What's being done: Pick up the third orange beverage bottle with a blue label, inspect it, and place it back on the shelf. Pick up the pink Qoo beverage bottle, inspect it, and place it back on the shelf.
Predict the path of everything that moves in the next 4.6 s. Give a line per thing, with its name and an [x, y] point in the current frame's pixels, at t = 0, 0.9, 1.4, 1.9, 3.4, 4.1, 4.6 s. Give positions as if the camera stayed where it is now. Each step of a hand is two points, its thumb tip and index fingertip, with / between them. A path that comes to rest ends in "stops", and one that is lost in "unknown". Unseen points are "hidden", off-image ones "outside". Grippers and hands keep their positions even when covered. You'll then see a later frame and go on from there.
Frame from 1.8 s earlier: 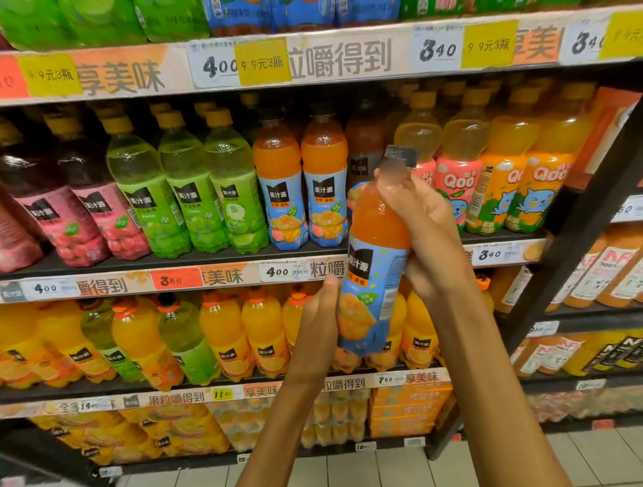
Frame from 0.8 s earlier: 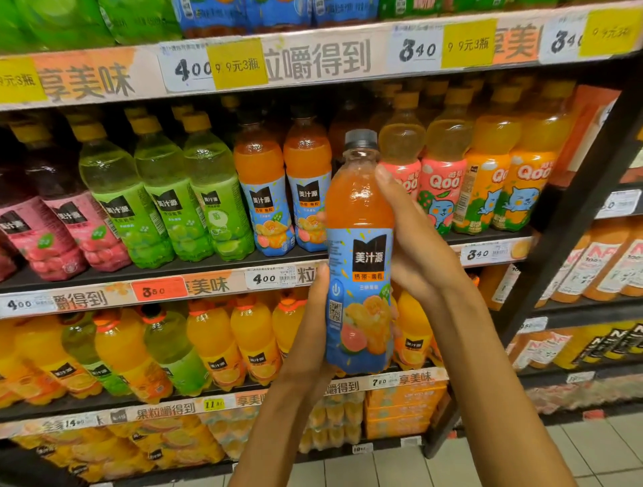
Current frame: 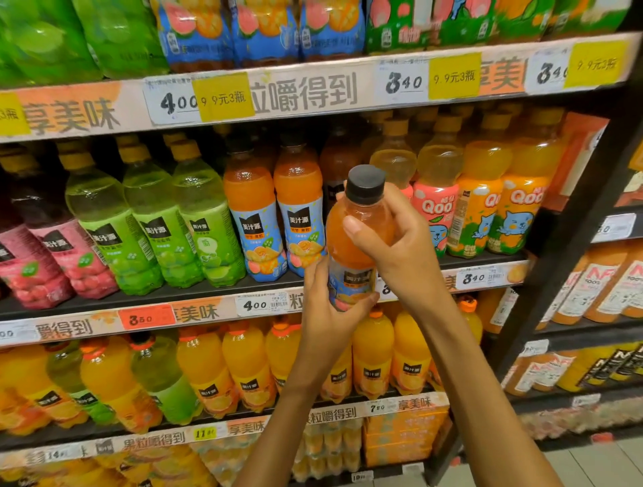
orange drink bottle with blue label: [357, 246] [359, 217] [356, 211] [350, 205] [353, 201] stops
pink Qoo bottle: [393, 173] [393, 173] [393, 173] [393, 173] [432, 214] [449, 270] [445, 283]
left hand: [378, 291]/[348, 257] [369, 267]/[337, 244] [374, 258]/[333, 239] [373, 271]/[329, 237] [436, 270]/[386, 228] [443, 276]/[438, 277] [424, 286]/[447, 286]
right hand: [344, 219]/[346, 188] [346, 187]/[365, 155] [350, 191]/[372, 156] [347, 197]/[370, 154] [431, 168]/[434, 154] [442, 189]/[417, 205] [424, 197]/[410, 206]

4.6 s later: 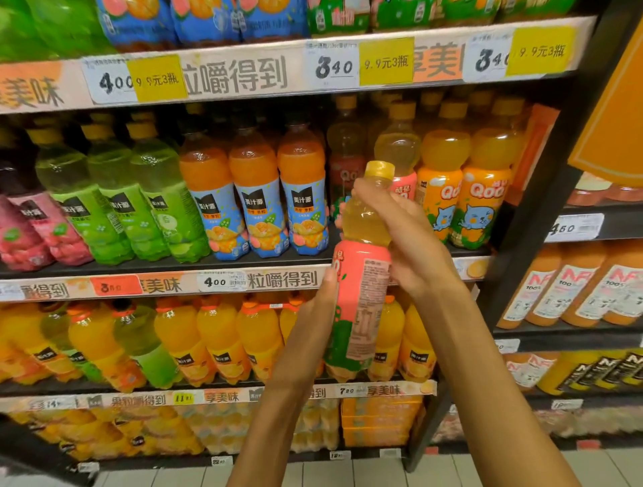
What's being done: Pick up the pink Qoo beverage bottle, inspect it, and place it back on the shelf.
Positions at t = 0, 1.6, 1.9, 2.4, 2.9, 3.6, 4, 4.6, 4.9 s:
pink Qoo bottle: [362, 269] [359, 291] [352, 276] [365, 243] [358, 254] [361, 247] [364, 246] [362, 236] [352, 238]
left hand: [336, 269]/[378, 273] [354, 270]/[379, 280] [356, 287]/[390, 297] [393, 313]/[362, 265] [369, 277]/[339, 235] [363, 293]/[355, 268] [344, 269]/[366, 274] [342, 245]/[363, 276] [324, 246]/[379, 270]
right hand: [352, 184]/[346, 192] [347, 214]/[329, 239] [351, 182]/[326, 193] [357, 192]/[357, 175] [343, 271]/[339, 241] [377, 175]/[356, 175] [362, 180]/[355, 180] [354, 164]/[350, 167] [364, 152]/[339, 160]

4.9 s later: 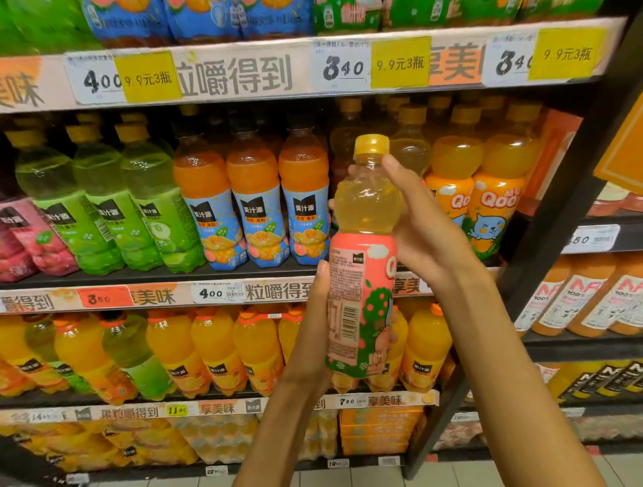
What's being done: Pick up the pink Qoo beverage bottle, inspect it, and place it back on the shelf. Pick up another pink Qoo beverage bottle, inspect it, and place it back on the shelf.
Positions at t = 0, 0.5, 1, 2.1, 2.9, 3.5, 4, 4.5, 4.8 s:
pink Qoo bottle: [364, 256] [359, 249] [373, 239] [365, 210] [360, 197] [353, 188] stops
pink Qoo bottle: [409, 166] [409, 166] [409, 166] [409, 166] [409, 166] [409, 166] [409, 166] [447, 189] [510, 184]
left hand: [330, 262]/[388, 287] [344, 257]/[373, 264] [351, 264]/[360, 250] [374, 257]/[334, 223] [373, 247]/[332, 221] [364, 251]/[335, 218] [364, 253]/[346, 221] [411, 252]/[374, 223] [452, 257]/[394, 211]
right hand: [375, 161]/[347, 168] [354, 166]/[343, 172] [352, 174]/[351, 162] [341, 167]/[362, 146] [358, 168]/[389, 129] [349, 180]/[374, 151] [384, 143]/[430, 144] [382, 194]/[404, 145] [412, 166]/[425, 144]

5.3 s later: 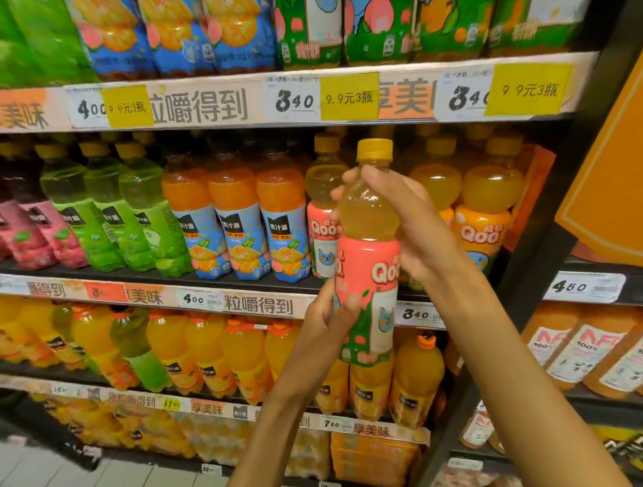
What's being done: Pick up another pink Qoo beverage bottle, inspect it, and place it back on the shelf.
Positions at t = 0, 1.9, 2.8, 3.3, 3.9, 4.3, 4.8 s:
pink Qoo bottle: [368, 253] [379, 295] [400, 258] [405, 286] [390, 293] [379, 278] [384, 281]
left hand: [370, 290]/[369, 267] [370, 295]/[399, 293] [399, 293]/[368, 238] [404, 324]/[384, 256] [369, 310]/[400, 315] [378, 294]/[391, 283] [385, 302]/[394, 292]
right hand: [359, 172]/[344, 179] [362, 179]/[346, 191] [363, 268]/[369, 219] [389, 271]/[362, 246] [406, 194]/[370, 189] [386, 183]/[369, 194] [382, 197]/[376, 197]

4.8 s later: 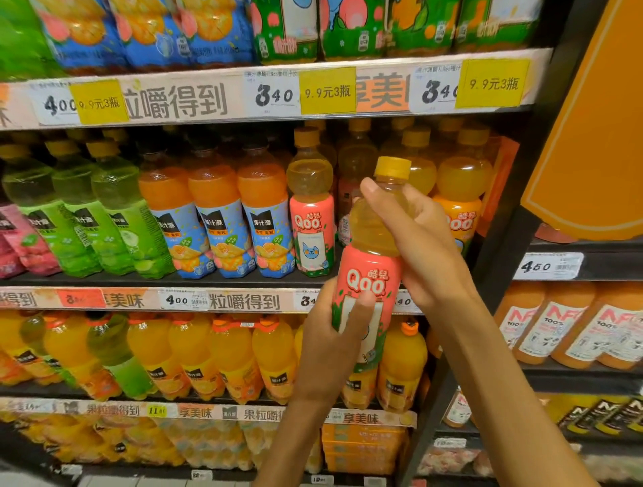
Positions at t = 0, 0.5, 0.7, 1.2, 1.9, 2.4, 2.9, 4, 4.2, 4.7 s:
pink Qoo bottle: [371, 263] [366, 285] [359, 289] [363, 298] [364, 287] [366, 282] [370, 273] [358, 250] [364, 240] [359, 213]
left hand: [371, 288]/[378, 280] [332, 280]/[379, 289] [369, 277]/[385, 285] [328, 272]/[372, 324] [384, 330]/[383, 299] [375, 308]/[340, 252] [379, 346]/[359, 272] [365, 296]/[372, 278] [352, 276]/[359, 259] [364, 276]/[333, 244]
right hand: [364, 188]/[357, 188] [355, 186]/[343, 201] [351, 189]/[338, 211] [348, 217]/[331, 237] [342, 207]/[335, 206] [350, 313]/[338, 235] [355, 260]/[331, 227] [342, 214]/[351, 172] [347, 201]/[365, 165] [335, 202]/[370, 155]

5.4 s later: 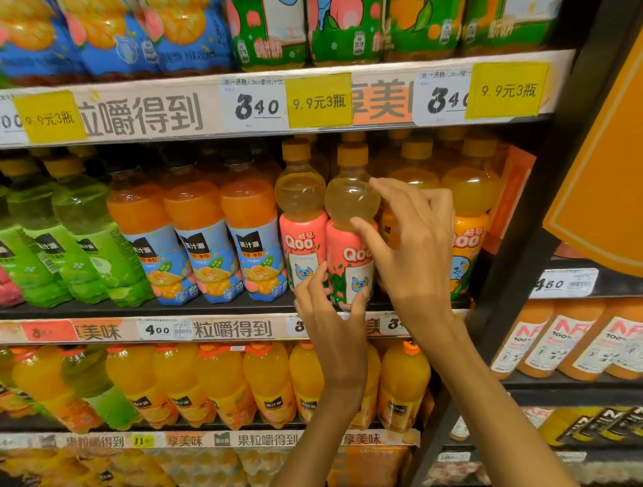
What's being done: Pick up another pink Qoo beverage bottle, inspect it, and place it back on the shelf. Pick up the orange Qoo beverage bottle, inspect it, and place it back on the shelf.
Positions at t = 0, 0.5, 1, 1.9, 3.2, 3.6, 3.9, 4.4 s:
orange Qoo bottle: [412, 201] [412, 201] [420, 235] [423, 318] [415, 376] [408, 393] [412, 395] hidden
left hand: [363, 288]/[326, 260] [368, 278]/[334, 255] [379, 291]/[362, 261] [380, 316]/[410, 306] [359, 321]/[413, 339] [348, 321]/[442, 365] [377, 351]/[418, 351] unknown
right hand: [355, 216]/[375, 181] [381, 188]/[410, 166] [382, 213]/[441, 166] [424, 168]/[370, 188] [397, 175]/[371, 208] [389, 183]/[348, 212] [388, 188]/[357, 209] unknown

